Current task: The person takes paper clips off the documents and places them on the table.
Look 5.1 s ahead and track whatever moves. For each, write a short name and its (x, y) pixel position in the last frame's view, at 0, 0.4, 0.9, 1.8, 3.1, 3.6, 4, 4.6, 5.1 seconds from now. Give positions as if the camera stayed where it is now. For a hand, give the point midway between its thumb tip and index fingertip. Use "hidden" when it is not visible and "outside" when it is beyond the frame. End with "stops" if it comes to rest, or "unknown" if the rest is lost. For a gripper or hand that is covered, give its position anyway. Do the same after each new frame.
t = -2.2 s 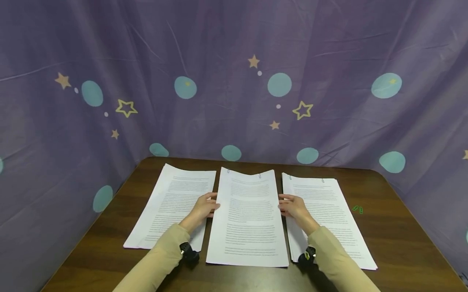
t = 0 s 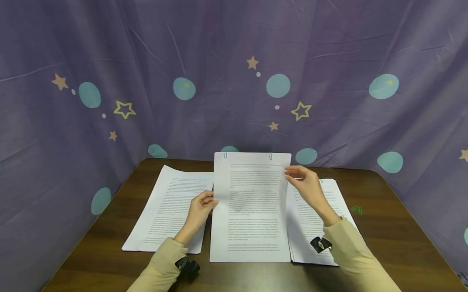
blue paper clip: (271, 157) (274, 159) (274, 159) (275, 160) (276, 163) (275, 161) (284, 154) (313, 171) (335, 186)
right hand: (281, 173) (274, 158) (270, 157) (270, 157) (268, 164) (268, 158) (280, 149) (308, 165) (333, 182)

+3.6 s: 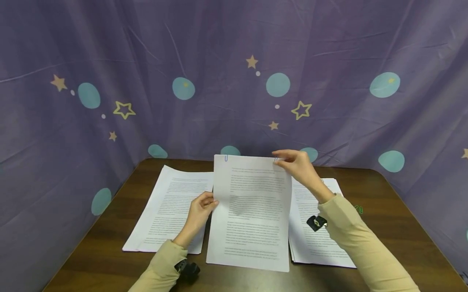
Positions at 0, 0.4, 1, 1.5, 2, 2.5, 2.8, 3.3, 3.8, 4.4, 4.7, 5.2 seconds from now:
blue paper clip: (275, 161) (283, 154) (313, 170) (335, 186) (352, 198) (358, 210) (365, 214) stops
right hand: (268, 158) (280, 148) (308, 165) (333, 181) (348, 194) (351, 206) (360, 212) (360, 216) (356, 208) (326, 183) (302, 173) (260, 161)

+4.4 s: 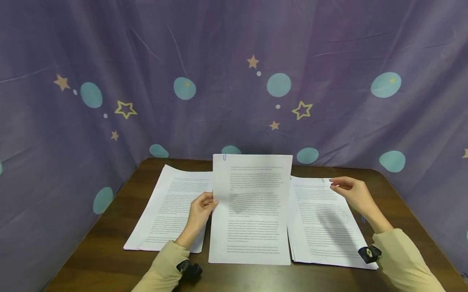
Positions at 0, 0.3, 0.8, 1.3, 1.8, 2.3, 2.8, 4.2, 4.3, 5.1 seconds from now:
blue paper clip: (224, 157) (225, 158) (228, 158) (228, 157) (227, 159) (227, 159) (228, 160) (230, 159) (230, 158) (233, 153)
right hand: (326, 184) (301, 174) (260, 162) (234, 156) (227, 156) (222, 156) (223, 156) (225, 154) (225, 154) (227, 149)

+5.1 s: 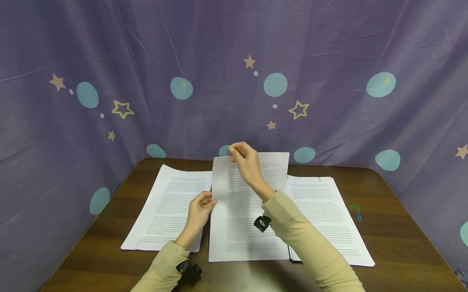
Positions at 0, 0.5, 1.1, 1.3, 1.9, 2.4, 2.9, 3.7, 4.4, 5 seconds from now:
blue paper clip: (230, 152) (232, 153) (254, 163) (262, 165) (290, 172) (318, 185) (338, 198) (352, 208) (353, 212) hidden
right hand: (224, 149) (228, 148) (250, 157) (257, 160) (286, 166) (314, 180) (332, 193) (346, 203) (348, 208) (340, 201)

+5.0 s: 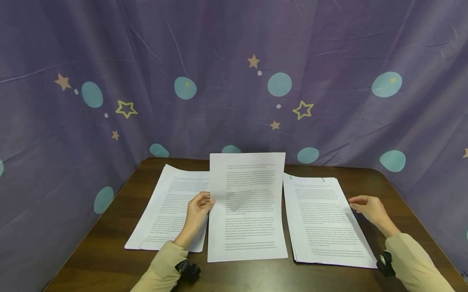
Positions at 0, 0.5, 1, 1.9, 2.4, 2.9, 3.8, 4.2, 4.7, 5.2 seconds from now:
left hand: (208, 197) (208, 198) (208, 197) (211, 193) (213, 195) (214, 198) (212, 200) (217, 196) (243, 196) (264, 199)
right hand: (344, 204) (321, 196) (300, 194) (277, 199) (276, 201) (275, 205) (274, 207) (277, 205) (303, 209) (334, 215)

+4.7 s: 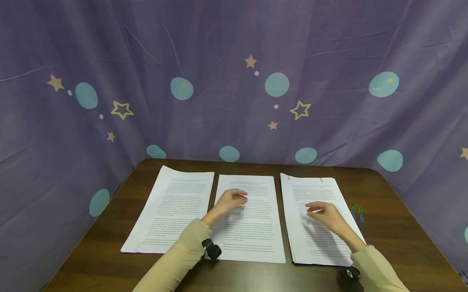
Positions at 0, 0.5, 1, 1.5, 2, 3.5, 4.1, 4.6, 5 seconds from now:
thick printed document with green clips: (323, 217) (323, 217) (323, 217) (323, 218) (323, 218) (306, 215) (289, 210) (278, 210) (272, 208)
left hand: (241, 197) (263, 200) (278, 199) (281, 198) (282, 202) (269, 202) (249, 197) (236, 198) (232, 198)
right hand: (302, 210) (333, 215) (346, 225) (351, 233) (352, 234) (336, 221) (318, 217) (308, 216) (302, 214)

